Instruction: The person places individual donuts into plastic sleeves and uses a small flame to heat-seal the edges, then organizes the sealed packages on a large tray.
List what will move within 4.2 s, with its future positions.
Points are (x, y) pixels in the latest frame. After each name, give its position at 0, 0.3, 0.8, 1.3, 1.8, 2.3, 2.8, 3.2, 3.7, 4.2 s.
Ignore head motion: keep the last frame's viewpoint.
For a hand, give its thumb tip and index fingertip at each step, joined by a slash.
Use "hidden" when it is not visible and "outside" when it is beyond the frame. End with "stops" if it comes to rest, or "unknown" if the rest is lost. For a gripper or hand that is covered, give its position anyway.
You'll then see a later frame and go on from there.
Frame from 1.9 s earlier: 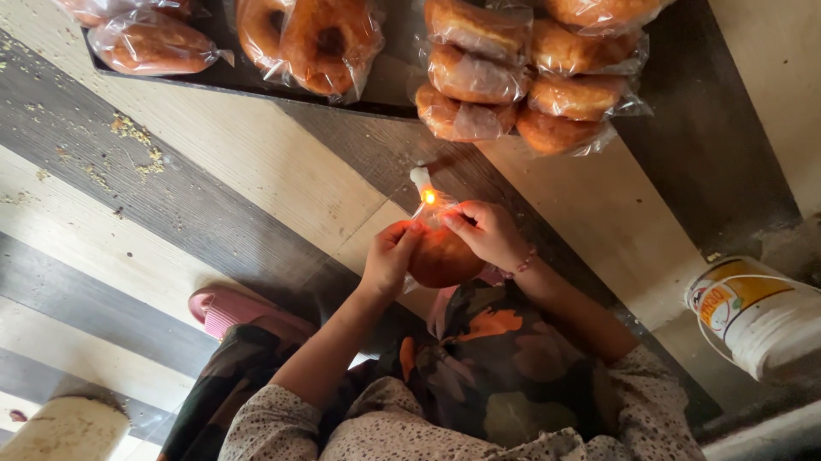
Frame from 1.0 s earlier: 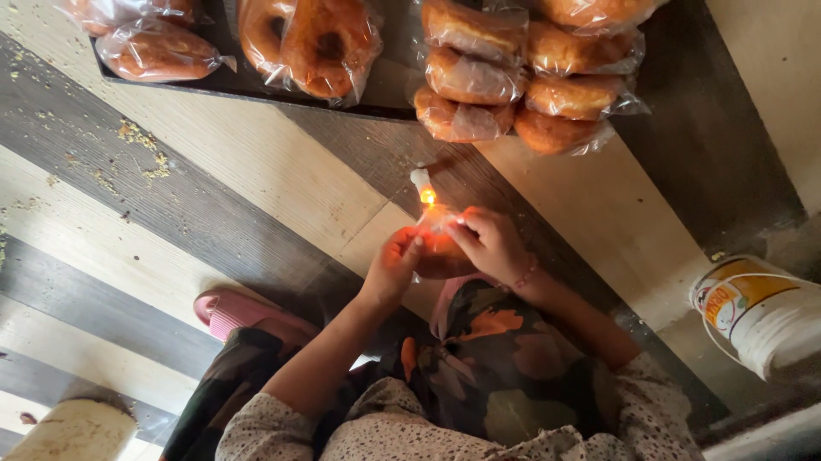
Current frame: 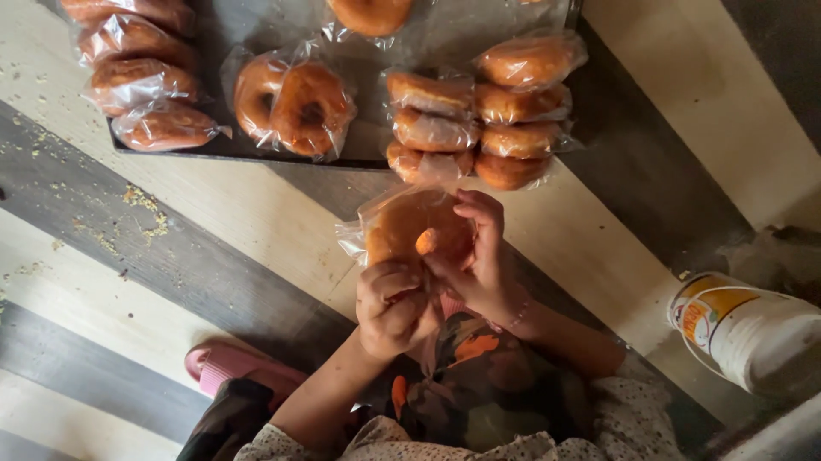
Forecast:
ring donut in clear plastic sleeve: (417, 232) (421, 217) (448, 31) (450, 40) (434, 42) (423, 41) (432, 42) stops
ring donut in clear plastic sleeve: (312, 111) (312, 111) (312, 111) (312, 111) (312, 111) (312, 111) (309, 86) (313, 92) (352, 97) (500, 17)
left hand: (437, 291)/(428, 295) (435, 281)/(424, 279) (361, 235)/(325, 216) (345, 228)/(307, 211) (340, 226)/(300, 210) (329, 212)/(297, 191) (331, 133)/(297, 92) (326, 112)/(283, 75) (349, 128)/(318, 96) (360, 147)/(347, 118)
right hand: (432, 255)/(461, 205) (484, 202)/(458, 163) (458, 35)/outside (457, 63)/(446, 10) (446, 63)/(424, 28) (420, 77)/(413, 30) (494, 47)/(500, 37) (447, 83)/(447, 66) (399, 138)/(392, 68) (513, 19)/outside

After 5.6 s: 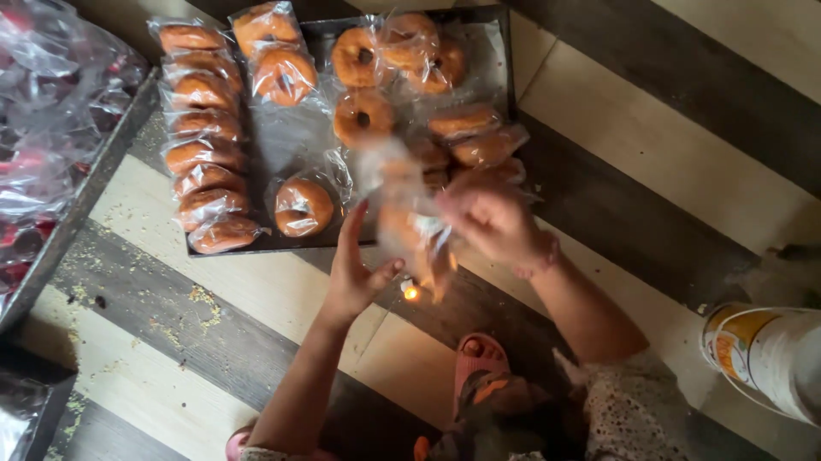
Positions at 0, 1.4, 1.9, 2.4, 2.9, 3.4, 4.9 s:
ring donut in clear plastic sleeve: (417, 237) (433, 355) (443, 341) (446, 348) (445, 341) (405, 298) (496, 106)
left hand: (400, 262)/(363, 209) (440, 352)/(434, 327) (436, 336)/(441, 346) (425, 327)/(436, 333) (427, 328)/(439, 336) (428, 347)/(425, 348) (378, 306)/(363, 288)
right hand: (453, 215)/(450, 202) (446, 350)/(442, 342) (450, 324)/(447, 304) (449, 321)/(450, 320) (449, 318)/(451, 318) (437, 338)/(451, 317) (524, 111)/(506, 91)

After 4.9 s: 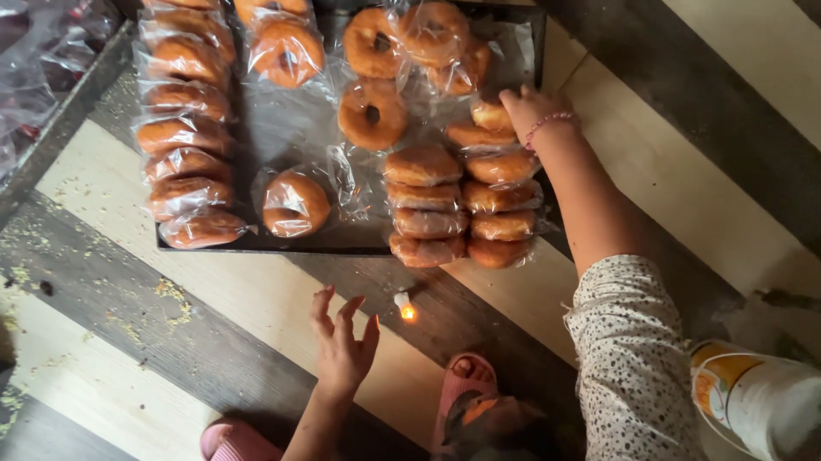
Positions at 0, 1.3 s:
ring donut in clear plastic sleeve: (434, 33) (420, 392)
left hand: (373, 315)/(359, 298) (439, 416)/(429, 376)
right hand: (526, 119)/(508, 97) (442, 450)/(462, 405)

